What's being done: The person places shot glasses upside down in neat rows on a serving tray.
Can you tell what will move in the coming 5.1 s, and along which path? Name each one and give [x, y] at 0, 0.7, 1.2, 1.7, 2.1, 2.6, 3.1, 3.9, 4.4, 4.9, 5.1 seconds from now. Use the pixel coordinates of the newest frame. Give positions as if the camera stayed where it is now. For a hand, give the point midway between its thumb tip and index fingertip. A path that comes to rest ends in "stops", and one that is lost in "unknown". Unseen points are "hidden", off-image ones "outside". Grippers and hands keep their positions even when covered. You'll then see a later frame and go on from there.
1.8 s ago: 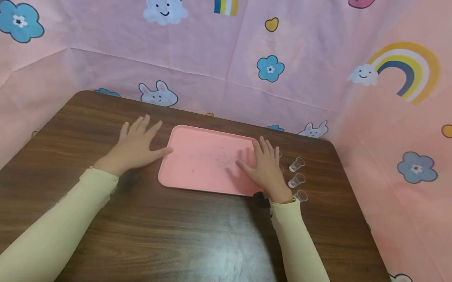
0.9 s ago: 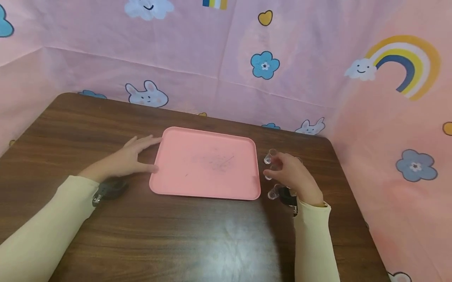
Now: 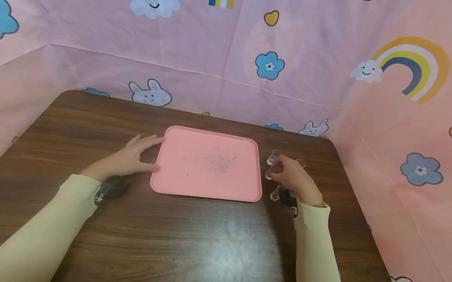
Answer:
clear shot glass: [273, 172] [270, 160] [262, 157] [259, 157] [258, 158] [256, 157] [256, 158] [252, 156] [255, 155] [252, 160] [251, 161]
right hand: [264, 170] [263, 158] [253, 156] [247, 155] [244, 156] [244, 156] [241, 160] [244, 157] [245, 156] [243, 160] [242, 160]

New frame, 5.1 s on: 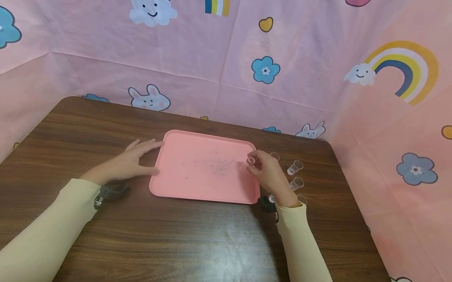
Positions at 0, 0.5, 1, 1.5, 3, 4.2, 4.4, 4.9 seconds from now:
clear shot glass: [274, 158] [274, 158] [274, 158] [272, 160] [270, 155] [264, 151] [262, 151] [255, 156]
right hand: [240, 163] [239, 164] [264, 155] [264, 158] [264, 154] [256, 150] [253, 151] [243, 155]

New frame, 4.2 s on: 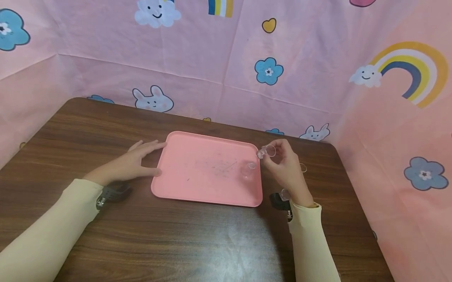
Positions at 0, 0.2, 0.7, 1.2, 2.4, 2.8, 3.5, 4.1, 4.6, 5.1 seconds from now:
clear shot glass: [266, 152] [264, 153] [257, 157] [256, 160] [252, 160] [254, 157] [252, 171] [250, 177] stops
right hand: [258, 152] [255, 152] [245, 157] [244, 160] [244, 161] [247, 156] [244, 174] [242, 179] [242, 178] [274, 151]

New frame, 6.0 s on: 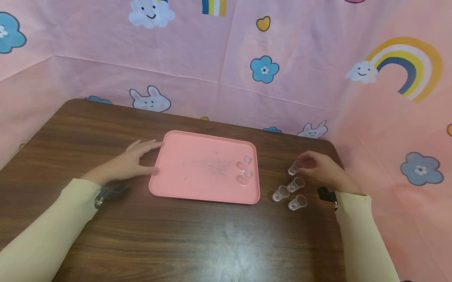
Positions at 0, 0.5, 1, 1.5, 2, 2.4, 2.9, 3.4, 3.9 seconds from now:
clear shot glass: [296, 167] [295, 167] [293, 157] [266, 151] [250, 148] [248, 148] [250, 144] stops
right hand: [291, 165] [290, 167] [289, 158] [261, 152] [245, 148] [242, 148] [244, 144] [245, 140] [238, 142]

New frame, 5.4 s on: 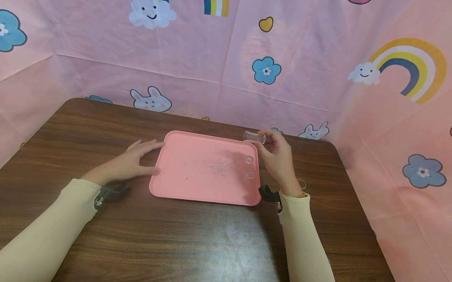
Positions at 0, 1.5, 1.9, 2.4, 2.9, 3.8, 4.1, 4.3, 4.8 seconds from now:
clear shot glass: [254, 137] [247, 148] stops
clear shot glass: [298, 187] [298, 187] [298, 187] [298, 187] [298, 187] [297, 184] [291, 170] [277, 163] [231, 151]
right hand: [250, 138] [240, 146] [241, 145] [278, 159] [290, 180] [288, 184] [282, 171] [267, 165] [224, 153]

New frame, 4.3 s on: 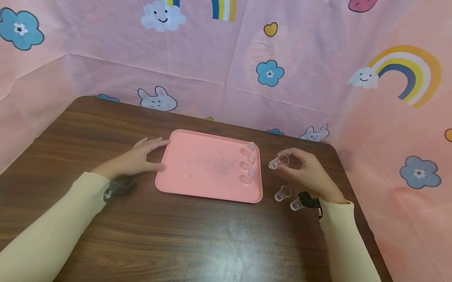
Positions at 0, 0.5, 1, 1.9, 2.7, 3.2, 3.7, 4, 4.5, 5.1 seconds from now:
clear shot glass: [279, 161] [237, 149] [208, 147] [197, 155] [189, 156] [188, 154] [186, 161] [186, 164] stops
right hand: [270, 164] [229, 151] [197, 150] [178, 155] [182, 154] [178, 153] [177, 159] [177, 161] [183, 157] [257, 168]

